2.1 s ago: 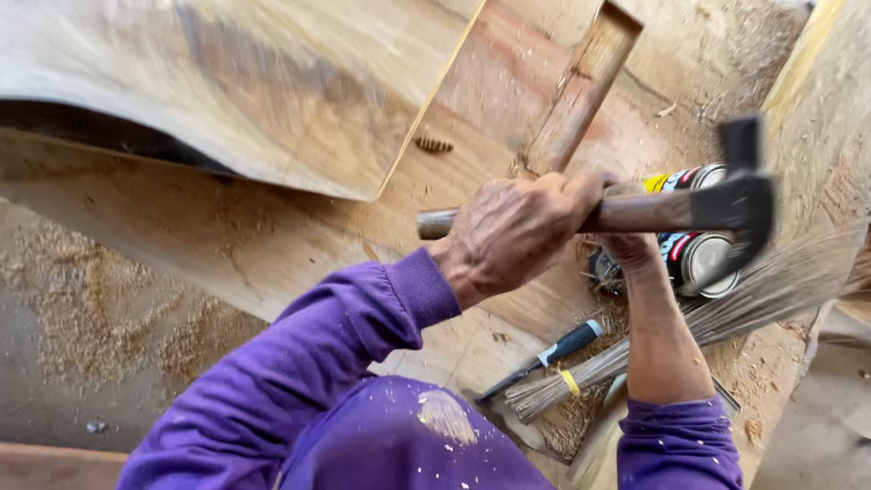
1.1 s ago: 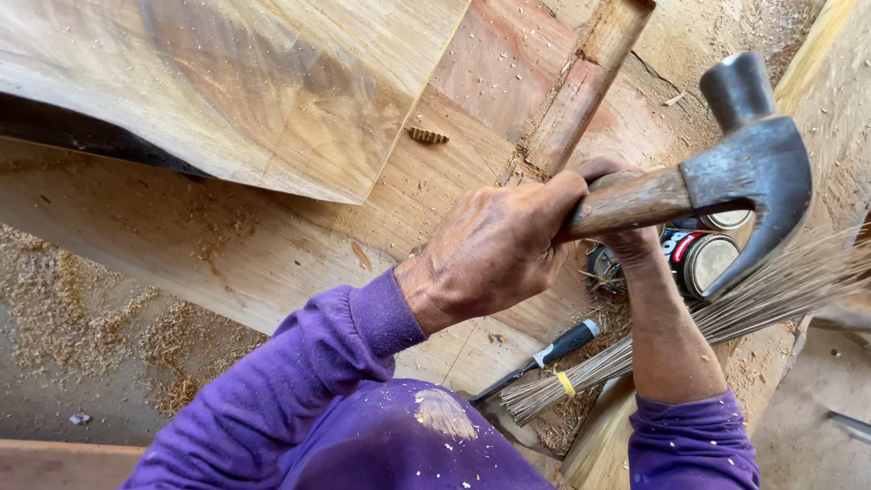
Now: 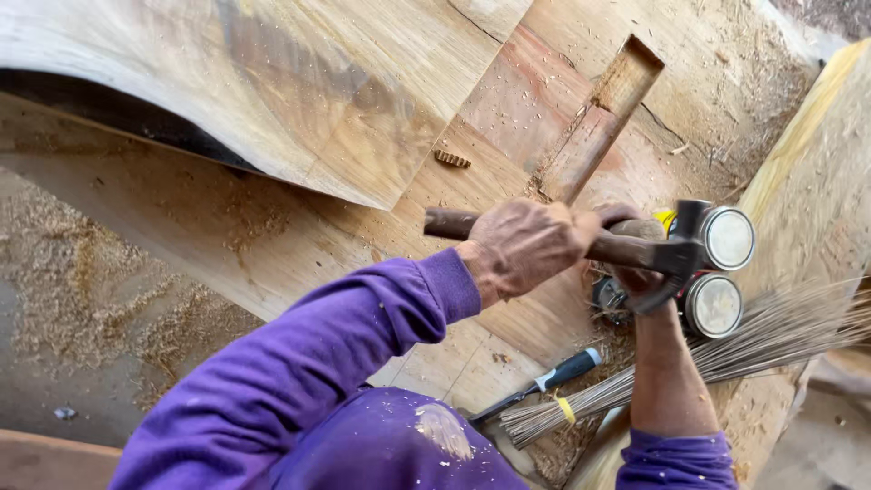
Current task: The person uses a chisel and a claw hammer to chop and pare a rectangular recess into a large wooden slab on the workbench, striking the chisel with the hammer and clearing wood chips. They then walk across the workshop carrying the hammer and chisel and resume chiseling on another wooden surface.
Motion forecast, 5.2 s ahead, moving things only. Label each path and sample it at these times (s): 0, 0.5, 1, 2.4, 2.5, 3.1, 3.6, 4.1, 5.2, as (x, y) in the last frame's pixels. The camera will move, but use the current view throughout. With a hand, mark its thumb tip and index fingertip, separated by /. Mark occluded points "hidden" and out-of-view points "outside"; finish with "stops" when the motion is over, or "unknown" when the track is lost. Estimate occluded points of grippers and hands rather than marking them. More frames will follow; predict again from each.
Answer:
claw hammer with wooden handle: (615, 248) (619, 237) (591, 217) (552, 221) (580, 224) (639, 265) (532, 236) (601, 232) (683, 236)
chisel with wooden handle: (634, 231) (645, 208) hidden hidden hidden (619, 255) (633, 212) hidden hidden
left hand: (588, 227)/(587, 223) (555, 229)/(554, 222) (537, 247)/(537, 228) (519, 254)/(507, 236) (535, 258)/(532, 237) (580, 257)/(604, 230) (508, 258)/(499, 245) (555, 263)/(556, 239) (650, 211)/(667, 203)
right hand: (605, 244)/(598, 227) (606, 206)/(610, 199) (572, 233)/(586, 214) (572, 233)/(579, 230) (570, 245)/(577, 238) (571, 258)/(580, 248) (594, 209)/(608, 208) (571, 222)/(573, 213) (612, 210)/(622, 204)

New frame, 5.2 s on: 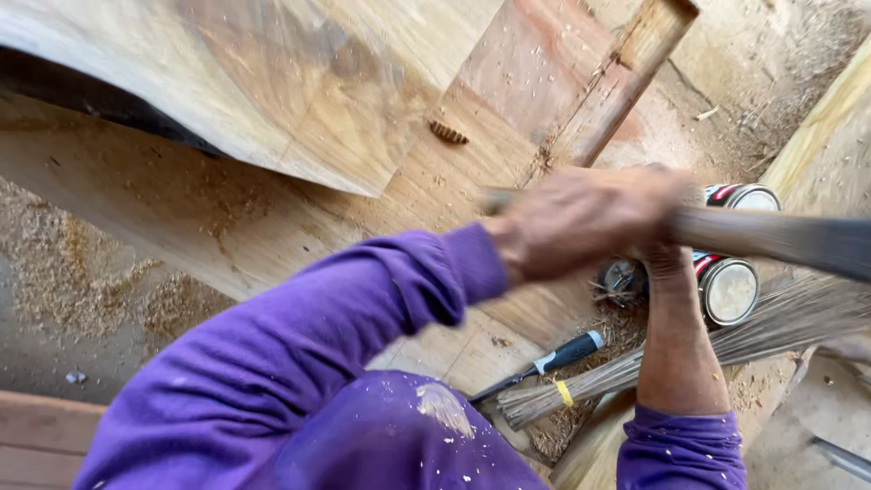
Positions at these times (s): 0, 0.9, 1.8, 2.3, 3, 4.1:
claw hammer with wooden handle: (714, 230) (615, 191) (616, 187) (673, 202) (637, 155) (623, 166)
chisel with wooden handle: hidden (628, 162) (659, 175) (677, 182) hidden hidden
left hand: (678, 199)/(699, 190) (549, 221)/(557, 190) (571, 174)/(576, 165) (642, 174)/(661, 158) (576, 197)/(582, 166) (573, 162)/(563, 161)
right hand: (629, 185)/(640, 177) (583, 169)/(596, 165) (623, 176)/(618, 167) (638, 171)/(641, 161) (596, 155)/(611, 149) (627, 141)/(634, 145)

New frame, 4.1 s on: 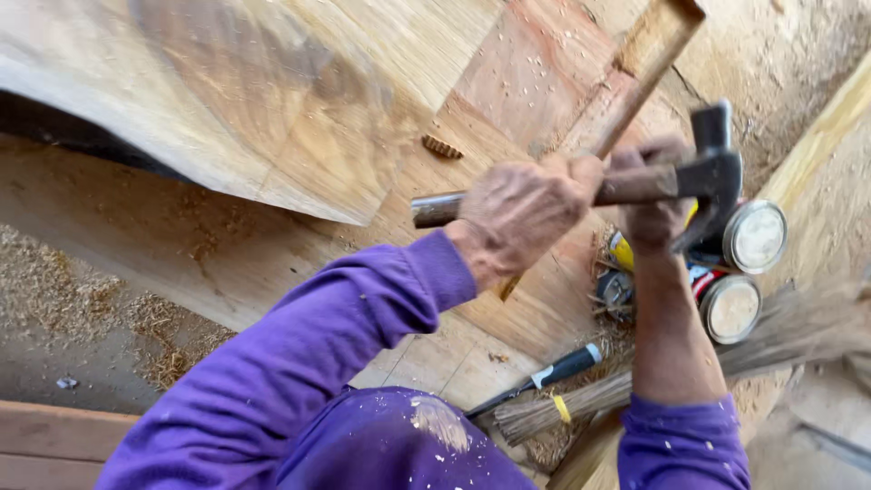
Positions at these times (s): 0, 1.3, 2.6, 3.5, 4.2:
claw hammer with wooden handle: (626, 186) (641, 199) (513, 137) (500, 133) (486, 152)
left hand: (573, 180)/(563, 178) (579, 184)/(575, 181) (507, 196)/(480, 175) (500, 201)/(474, 169) (477, 209)/(456, 196)
right hand: (630, 155)/(637, 159) (622, 169)/(627, 168) (528, 145)/(556, 150) (496, 139)/(505, 91) (508, 162)/(523, 158)

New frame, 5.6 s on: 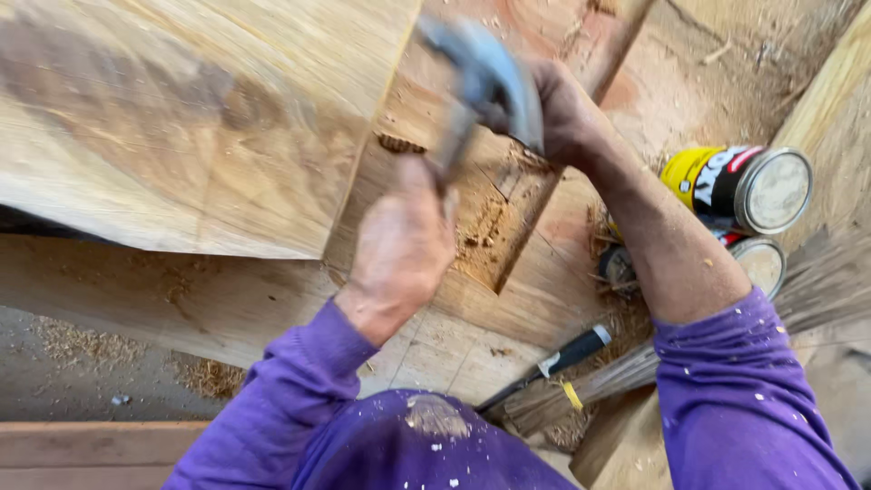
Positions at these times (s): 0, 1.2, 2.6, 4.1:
claw hammer with wooden handle: (459, 136) (665, 180) (650, 159) (349, 295)
chisel with wooden handle: hidden (597, 158) (673, 167) (578, 375)
left hand: (455, 182)/(425, 161) (604, 253)/(581, 213) (572, 227)/(561, 181) (364, 321)/(336, 281)
right hand: (481, 114)/(488, 101) (632, 156)/(632, 135) (617, 149)/(623, 132) (604, 336)/(575, 319)

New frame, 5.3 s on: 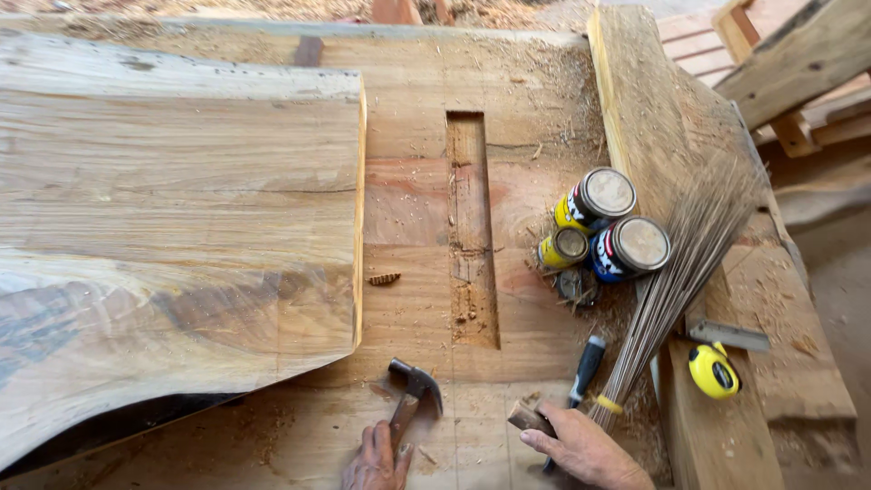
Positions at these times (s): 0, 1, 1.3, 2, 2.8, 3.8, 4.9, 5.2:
claw hammer with wooden handle: (403, 415) (404, 409) (399, 412) (408, 419) (402, 442) (502, 368) (423, 387) (441, 369)
chisel with wooden handle: (538, 427) outside outside (584, 370) (486, 348) (519, 322) (507, 309) (509, 312)
left hand: (418, 438)/(391, 403) (410, 447)/(391, 419) (415, 435)/(392, 415) (415, 452)/(394, 423) (425, 466)/(404, 478) (479, 374)/(472, 377) (430, 414)/(409, 420) (447, 394)/(425, 393)
right hand: (525, 436)/(541, 426) outside outside (549, 369)/(551, 353) (468, 381)/(474, 363) (485, 351)/(488, 343) (478, 328)/(485, 319) (486, 332)/(488, 323)

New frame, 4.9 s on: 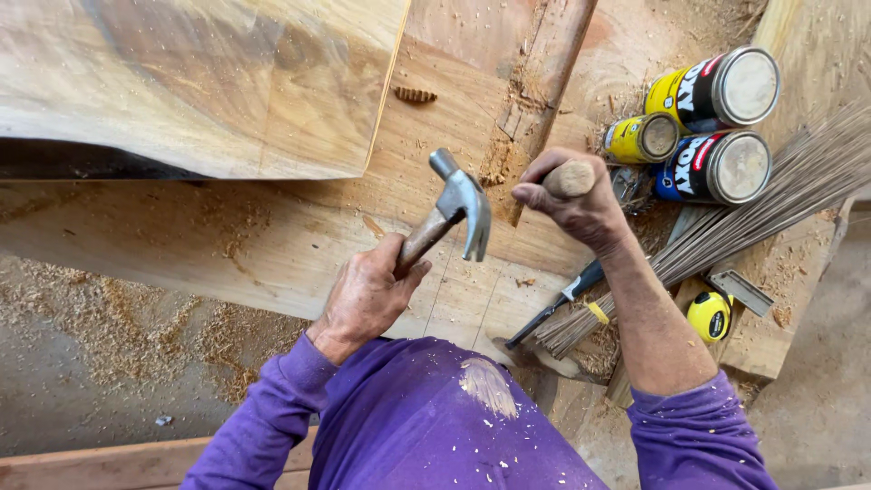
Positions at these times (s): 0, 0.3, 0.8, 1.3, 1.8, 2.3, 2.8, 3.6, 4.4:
claw hammer with wooden handle: (427, 234) (460, 225) (537, 214) (554, 207) (526, 188) (534, 199) (559, 206) (445, 222) (342, 277)
chisel with wooden handle: (558, 184) (555, 187) (569, 188) (582, 183) (568, 170) (556, 160) (600, 167) (603, 129) (591, 317)
left hand: (427, 264)/(402, 262) (459, 253)/(434, 244) (499, 213)/(487, 214) (509, 201)/(504, 195) (484, 221)/(469, 205) (495, 234)/(485, 210) (523, 206)/(517, 197) (440, 249)/(427, 232) (424, 252)/(412, 230)
right hand: (514, 193)/(525, 185) (518, 200)/(523, 191) (570, 225)/(541, 190) (575, 225)/(549, 194) (540, 147)/(546, 138) (514, 182)/(528, 175) (547, 179)/(555, 165) (626, 78)/(634, 88) (586, 281)/(569, 285)

